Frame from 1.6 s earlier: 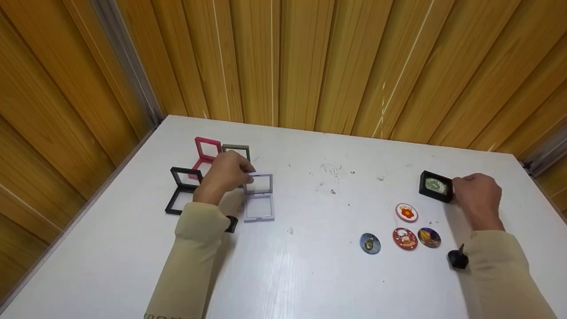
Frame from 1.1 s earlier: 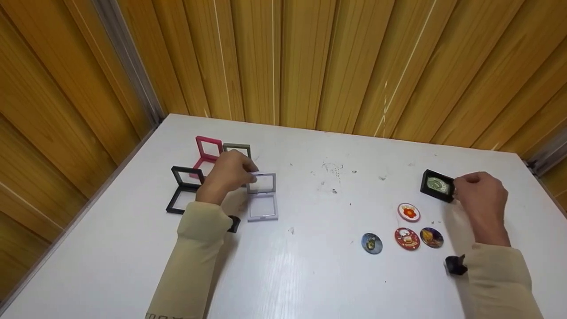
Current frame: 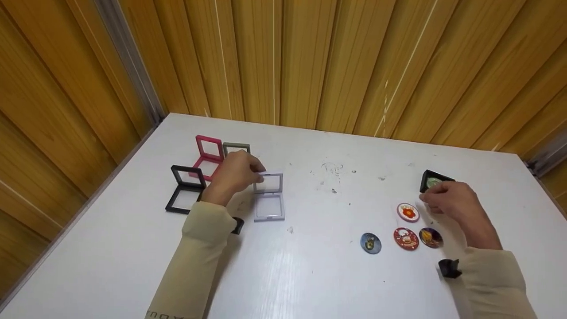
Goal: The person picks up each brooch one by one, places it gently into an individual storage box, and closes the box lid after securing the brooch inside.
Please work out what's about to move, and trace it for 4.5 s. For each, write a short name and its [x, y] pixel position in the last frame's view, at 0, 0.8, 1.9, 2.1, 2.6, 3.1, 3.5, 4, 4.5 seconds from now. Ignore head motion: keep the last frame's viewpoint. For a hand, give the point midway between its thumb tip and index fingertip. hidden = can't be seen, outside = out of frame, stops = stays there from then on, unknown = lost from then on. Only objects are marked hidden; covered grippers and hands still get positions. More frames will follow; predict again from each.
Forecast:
left hand: [270, 178] [274, 180] [275, 180] [275, 180] [274, 180] [275, 180] [275, 180] [278, 181] [281, 182]
right hand: [430, 199] [417, 211] [415, 214] [414, 214] [414, 214] [416, 213] [418, 210] [418, 207] [418, 203]

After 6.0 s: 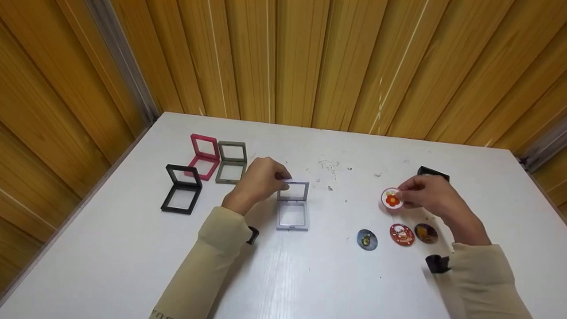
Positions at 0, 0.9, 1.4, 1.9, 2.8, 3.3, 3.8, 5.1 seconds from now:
lavender hinged display box: [292, 205] [302, 208] [306, 209] [310, 211] [315, 214] [320, 217] [324, 218] [326, 219]
white round brooch with red-orange flower: [392, 198] [381, 201] [374, 203] [365, 205] [348, 216] [339, 221] [332, 226] [326, 228]
left hand: [295, 187] [303, 189] [306, 191] [311, 192] [317, 196] [322, 197] [327, 199] [327, 199]
right hand: [402, 197] [391, 199] [383, 201] [374, 204] [355, 214] [348, 218] [340, 223] [336, 226]

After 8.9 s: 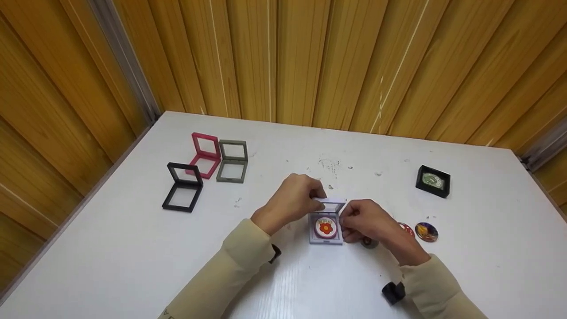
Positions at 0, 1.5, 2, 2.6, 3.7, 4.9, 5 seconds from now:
left hand: [329, 206] [324, 231] [323, 233] [329, 230] [316, 220] stops

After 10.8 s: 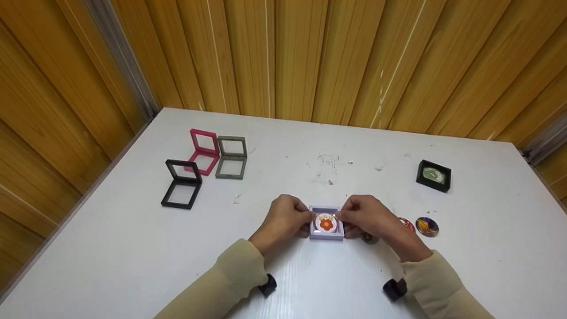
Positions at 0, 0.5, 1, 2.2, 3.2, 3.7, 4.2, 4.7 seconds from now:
lavender hinged display box: [326, 223] [326, 223] [326, 222] [326, 222] [327, 219] [328, 215] [333, 208] [336, 204]
white round brooch with red-orange flower: [326, 222] [326, 222] [326, 222] [326, 222] [327, 218] [328, 215] [332, 208] [335, 204]
left hand: [318, 221] [317, 221] [317, 220] [317, 219] [318, 218] [320, 215] [324, 209] [327, 205]
right hand: [344, 220] [344, 220] [344, 220] [345, 220] [345, 217] [346, 212] [350, 207] [352, 203]

